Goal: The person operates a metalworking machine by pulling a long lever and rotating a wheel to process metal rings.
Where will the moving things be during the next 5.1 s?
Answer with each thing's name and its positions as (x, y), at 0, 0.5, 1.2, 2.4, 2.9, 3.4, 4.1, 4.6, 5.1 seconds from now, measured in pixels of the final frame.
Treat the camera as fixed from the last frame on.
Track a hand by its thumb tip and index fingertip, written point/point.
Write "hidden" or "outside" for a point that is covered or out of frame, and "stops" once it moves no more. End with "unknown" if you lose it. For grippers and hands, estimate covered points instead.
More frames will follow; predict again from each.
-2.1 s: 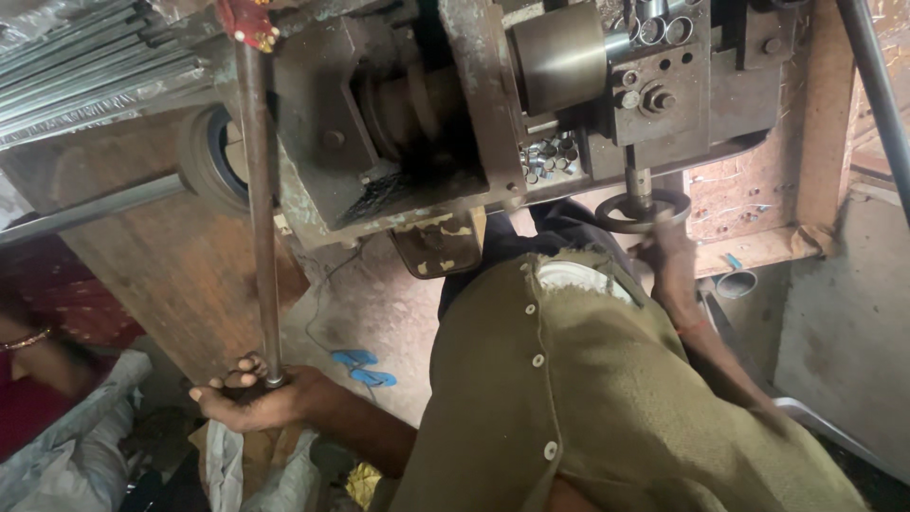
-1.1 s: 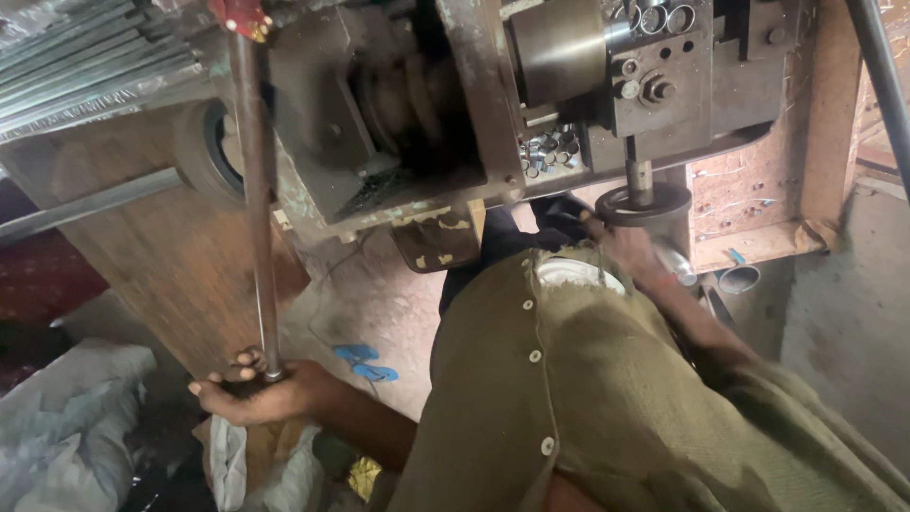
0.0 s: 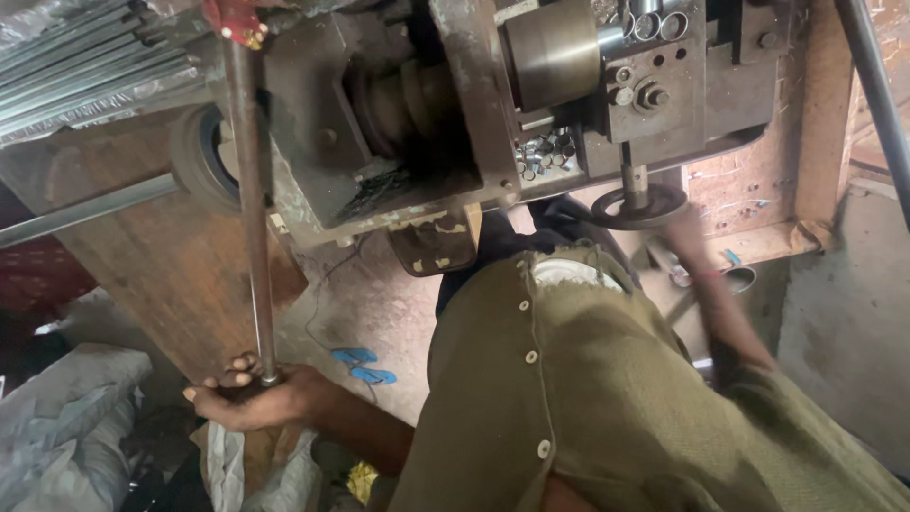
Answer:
left hand: (232, 367)/(195, 381) (235, 371)/(199, 387) (238, 360)/(207, 381) (234, 372)/(196, 389) (232, 368)/(197, 386) (202, 405)/(211, 380) (238, 369)/(203, 386) (235, 370)/(196, 388) (232, 375)/(201, 381)
right hand: (641, 210)/(639, 195) (708, 195)/(657, 198) (610, 230)/(615, 220) (635, 219)/(634, 201) (704, 196)/(658, 200) (712, 190)/(665, 217) (608, 236)/(605, 233) (626, 235)/(622, 218) (683, 203)/(649, 207)

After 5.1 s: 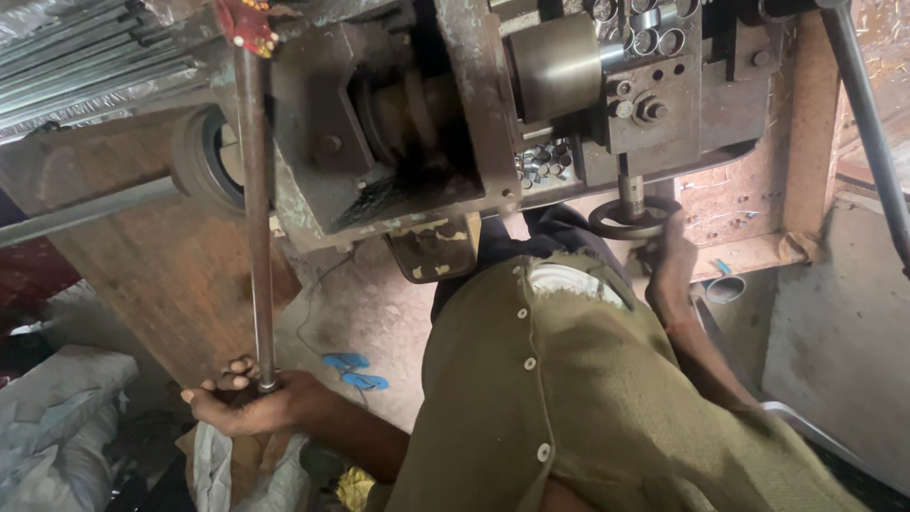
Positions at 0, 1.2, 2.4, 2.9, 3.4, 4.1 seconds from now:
left hand: (225, 377)/(194, 382) (229, 366)/(187, 396) (243, 381)/(213, 395) (224, 400)/(209, 385) (216, 401)/(211, 387) (260, 366)/(221, 395)
right hand: (676, 210)/(643, 213) (638, 248)/(634, 254) (678, 208)/(652, 207) (717, 199)/(669, 230) (673, 209)/(653, 215) (615, 221)/(622, 210)

